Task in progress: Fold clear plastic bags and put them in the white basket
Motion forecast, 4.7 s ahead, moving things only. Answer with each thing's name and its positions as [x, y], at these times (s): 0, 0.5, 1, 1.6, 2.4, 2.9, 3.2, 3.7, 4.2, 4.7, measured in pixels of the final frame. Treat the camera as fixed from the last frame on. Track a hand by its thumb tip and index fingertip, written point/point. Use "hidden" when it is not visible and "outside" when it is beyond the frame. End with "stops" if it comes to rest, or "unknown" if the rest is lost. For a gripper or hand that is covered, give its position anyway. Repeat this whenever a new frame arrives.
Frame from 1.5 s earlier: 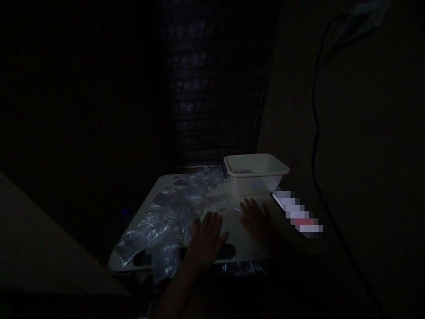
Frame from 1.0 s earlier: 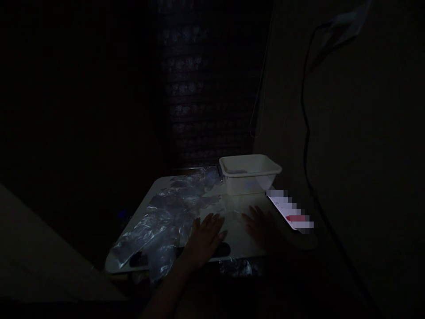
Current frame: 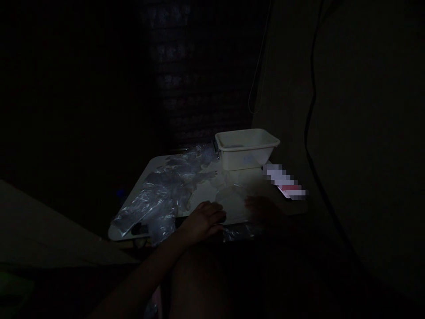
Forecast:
clear plastic bag: [236, 206] [236, 199] [234, 201] [234, 199] [234, 203] [234, 203] [234, 210] [231, 199] [229, 196] [236, 197]
left hand: [222, 229]/[227, 216] [219, 212]/[225, 206] [217, 210]/[222, 210] [218, 210]/[223, 210] [216, 210]/[221, 209] [215, 212]/[221, 210] [214, 207]/[218, 207] [212, 199]/[215, 200] [210, 197]/[212, 197] [227, 202]/[226, 190]
right hand: [251, 220]/[243, 208] [252, 208]/[243, 204] [253, 207]/[244, 200] [253, 209]/[246, 204] [257, 205]/[251, 203] [257, 211]/[250, 208] [256, 205]/[249, 204] [249, 197]/[248, 201] [247, 197]/[246, 187] [246, 197]/[246, 188]

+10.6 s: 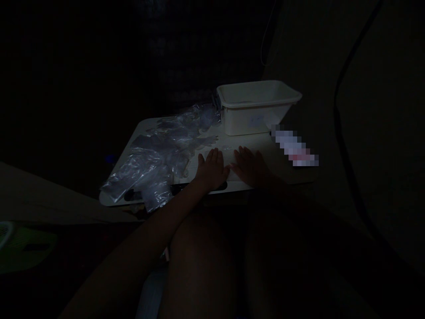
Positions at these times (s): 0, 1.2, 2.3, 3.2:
right hand: [231, 167]/[234, 153] [231, 166]/[234, 153] [231, 165]/[234, 153] [244, 157]/[237, 149]

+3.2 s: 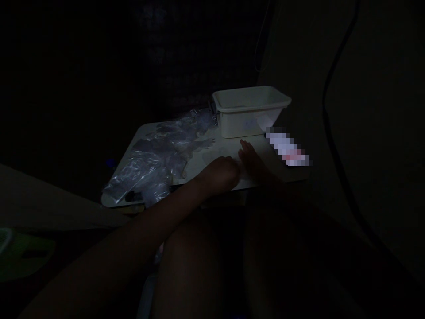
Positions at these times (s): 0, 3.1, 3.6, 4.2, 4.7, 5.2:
left hand: [236, 178]/[233, 177] [213, 162]/[215, 160] [213, 162]/[215, 162] [212, 162]/[214, 160] [211, 163]/[213, 160] [207, 165]/[212, 163]
right hand: [240, 159]/[233, 151] [245, 163]/[244, 166] unknown

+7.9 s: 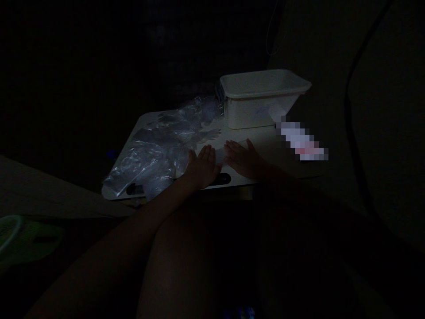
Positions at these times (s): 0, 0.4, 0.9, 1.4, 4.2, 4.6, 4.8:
clear plastic bag: [224, 155] [225, 154] [226, 155] [226, 154] [231, 146] stops
right hand: [225, 160]/[222, 149] [231, 156]/[228, 146] [235, 156]/[233, 145] [238, 154]/[236, 145] [236, 147]/[242, 152] [238, 148]/[243, 154] unknown

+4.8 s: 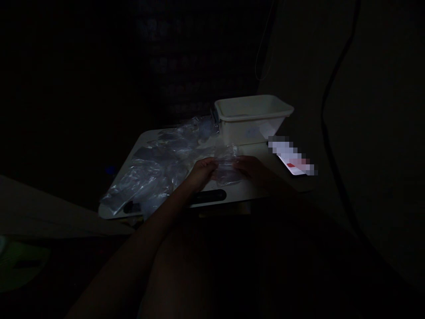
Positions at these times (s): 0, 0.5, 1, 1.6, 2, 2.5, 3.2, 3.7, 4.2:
clear plastic bag: [226, 166] [225, 171] [219, 172] [217, 177] [217, 176] [217, 175] [224, 174] [221, 169] [236, 111]
left hand: [220, 166]/[221, 164] [211, 167]/[216, 165] [218, 177]/[218, 164] [217, 181]/[216, 167] [217, 181]/[216, 167] [217, 181]/[216, 167] [219, 181]/[216, 166] [209, 165]/[210, 163] [225, 109]/[224, 113]

